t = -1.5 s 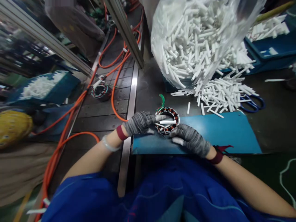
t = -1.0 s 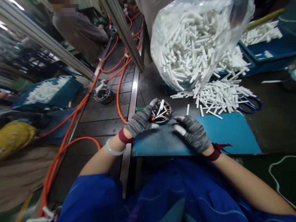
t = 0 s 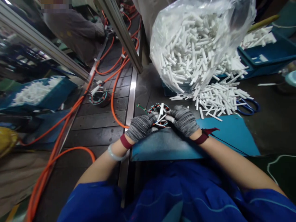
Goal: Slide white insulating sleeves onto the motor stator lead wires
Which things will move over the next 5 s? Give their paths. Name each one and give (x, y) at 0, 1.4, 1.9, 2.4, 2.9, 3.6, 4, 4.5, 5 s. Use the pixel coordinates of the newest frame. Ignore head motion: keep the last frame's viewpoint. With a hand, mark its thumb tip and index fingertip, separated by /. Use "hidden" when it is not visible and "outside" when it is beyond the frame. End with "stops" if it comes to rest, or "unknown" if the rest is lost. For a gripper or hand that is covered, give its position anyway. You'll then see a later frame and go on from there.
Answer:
motor stator with orange cable: (160, 116) (161, 131) (162, 130) (161, 130) (161, 130) (160, 129) (160, 126) stops
white insulating sleeve: (188, 108) (183, 135) (180, 136) (173, 137) (170, 137) (177, 135) (176, 121) stops
white insulating sleeve: hidden hidden hidden hidden hidden hidden hidden (205, 110) (191, 125)
left hand: (157, 126)/(157, 117) (149, 142)/(158, 142) (147, 143)/(158, 142) (152, 144)/(163, 138) (154, 144)/(166, 138) (159, 143)/(159, 135) (167, 139)/(162, 129) stops
right hand: (166, 116)/(167, 115) (184, 136)/(183, 134) (181, 140)/(176, 137) (177, 139)/(170, 135) (174, 136)/(173, 145) (195, 118)/(196, 115) (194, 116)/(194, 114) (209, 113)/(205, 112) (194, 126)/(191, 123)

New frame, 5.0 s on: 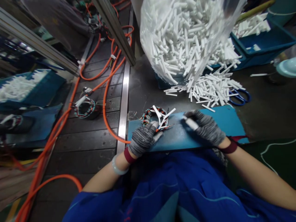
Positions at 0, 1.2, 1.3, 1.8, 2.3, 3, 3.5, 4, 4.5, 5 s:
motor stator with orange cable: (155, 119) (135, 123) (111, 130) (84, 209) stops
motor stator with orange cable: (86, 108) (86, 108) (86, 108) (86, 108) (122, 117) (165, 129) (174, 138) (182, 135) (179, 136) (181, 134)
white insulating sleeve: (170, 113) (149, 117) (125, 115) (90, 205) stops
white insulating sleeve: (185, 117) (150, 131) (127, 127) outside stops
left hand: (161, 132)/(158, 124) (151, 139)/(146, 132) (131, 141)/(128, 132) (82, 133)/(76, 126) unknown
right hand: (187, 118)/(185, 115) (179, 124)/(177, 125) (180, 126)/(177, 125) (179, 127)/(176, 126) (177, 128)/(174, 128) (163, 137)/(158, 126) (169, 137)/(165, 134) (187, 135)/(179, 126) (178, 134)/(172, 128) (180, 131)/(177, 127)

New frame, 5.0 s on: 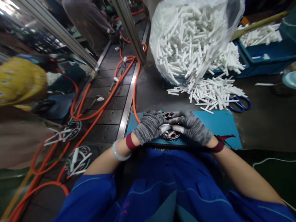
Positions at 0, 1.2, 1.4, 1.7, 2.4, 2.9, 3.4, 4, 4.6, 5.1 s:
motor stator with orange cable: (170, 126) (167, 118) stops
white insulating sleeve: hidden (190, 118) (184, 118) (177, 118) (175, 123) (182, 122) (183, 122) stops
white insulating sleeve: hidden hidden hidden hidden hidden hidden hidden (193, 112) (188, 131) (180, 130)
left hand: (169, 125)/(166, 123) (160, 131)/(163, 125) (161, 131)/(166, 126) (158, 128)/(166, 124) (161, 127)/(170, 121) (163, 129)/(168, 122) (166, 131)/(168, 122) (167, 131)/(169, 122) (163, 129)/(168, 127) (163, 129)/(169, 127)
right hand: (173, 126)/(171, 123) (193, 121)/(190, 116) (187, 120)/(182, 117) (178, 120)/(175, 118) (177, 118)/(177, 133) (183, 113)/(186, 121) (199, 105)/(199, 103) (196, 111)/(196, 110) (184, 132)/(183, 129) (183, 130)/(178, 128)

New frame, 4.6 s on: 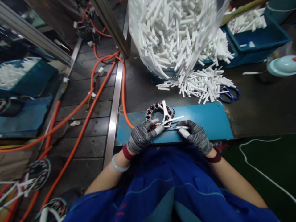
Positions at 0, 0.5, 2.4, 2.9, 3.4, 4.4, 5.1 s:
motor stator with orange cable: (160, 116) (160, 116) hidden (72, 152) stops
white insulating sleeve: (178, 118) (178, 118) hidden (70, 156) stops
white insulating sleeve: (182, 128) (175, 128) hidden hidden hidden hidden hidden
right hand: (179, 129)/(178, 126) (178, 128)/(172, 126) (172, 140)/(173, 129) (179, 135)/(175, 132) (188, 128)/(187, 122) stops

